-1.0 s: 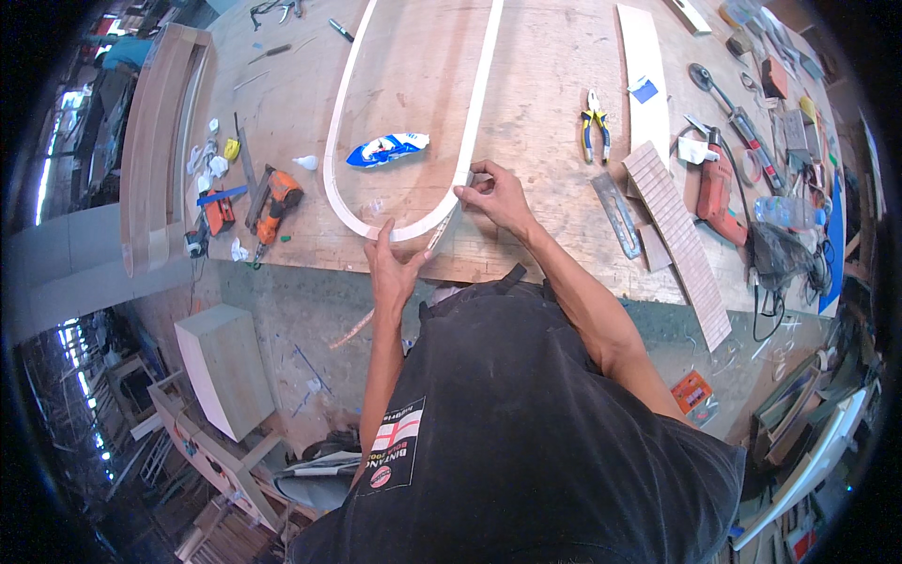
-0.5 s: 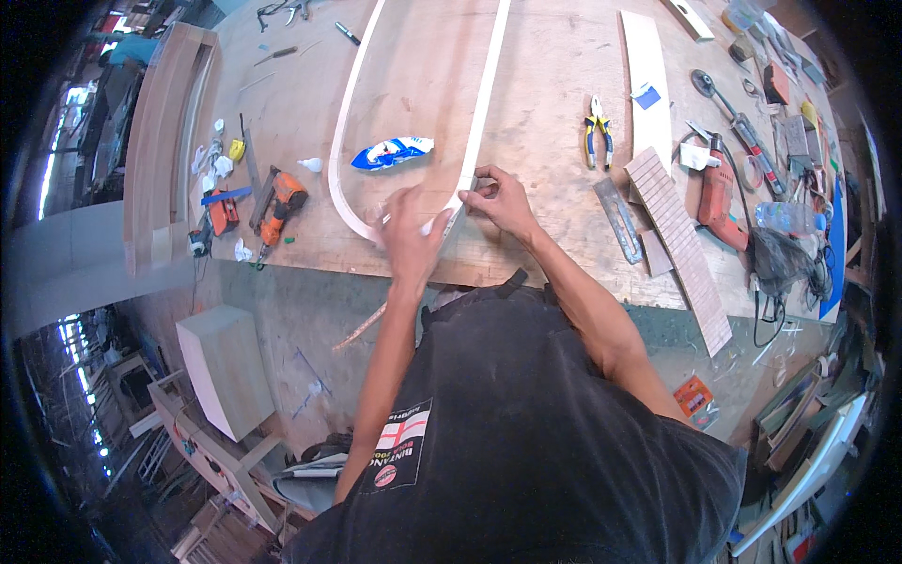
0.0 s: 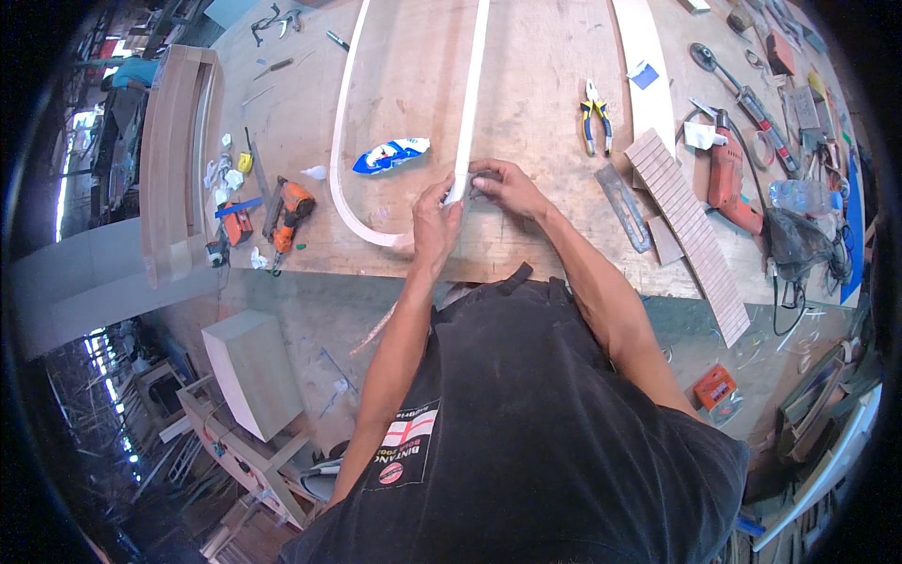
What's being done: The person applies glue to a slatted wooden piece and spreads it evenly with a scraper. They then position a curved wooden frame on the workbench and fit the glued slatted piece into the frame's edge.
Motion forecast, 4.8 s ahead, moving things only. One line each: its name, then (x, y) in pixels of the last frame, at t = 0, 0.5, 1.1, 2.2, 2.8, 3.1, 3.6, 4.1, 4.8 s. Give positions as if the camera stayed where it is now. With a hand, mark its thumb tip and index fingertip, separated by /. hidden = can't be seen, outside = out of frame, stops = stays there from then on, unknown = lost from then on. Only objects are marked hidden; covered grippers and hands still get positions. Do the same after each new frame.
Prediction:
curved oval wooden frame: (472, 85) (468, 86) (469, 87) (466, 91) (471, 89) (469, 86) (470, 80) (474, 79) (474, 33)
thin slatted wooden strip: (381, 324) (381, 325) hidden hidden hidden hidden hidden (369, 346) (415, 301)
left hand: (459, 203)/(452, 176) (464, 194)/(451, 179) (463, 195)/(453, 181) (460, 197)/(451, 187) (461, 193)/(450, 179) (458, 193)/(451, 182) (460, 193)/(452, 180) (463, 189)/(456, 178) (477, 181)/(468, 172)
right hand: (473, 182)/(466, 174) (464, 178)/(455, 183) (463, 178)/(455, 188) (460, 182)/(453, 193) (470, 181)/(467, 178) (464, 183)/(461, 176) (464, 183)/(462, 176) (480, 184)/(480, 176) (507, 175)/(509, 170)

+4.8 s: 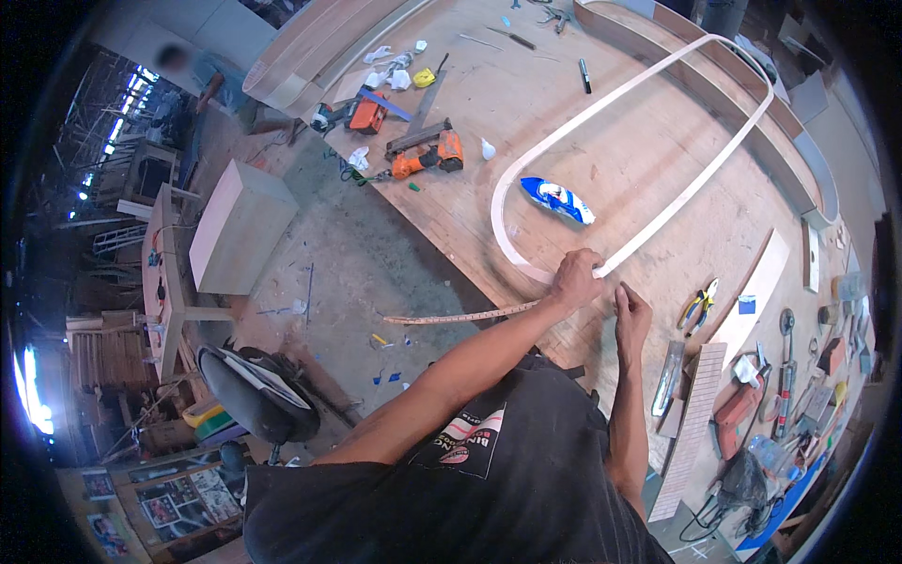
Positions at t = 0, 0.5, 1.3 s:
right hand: (621, 292)/(620, 288) (617, 272)/(612, 267) (619, 283)/(634, 269)

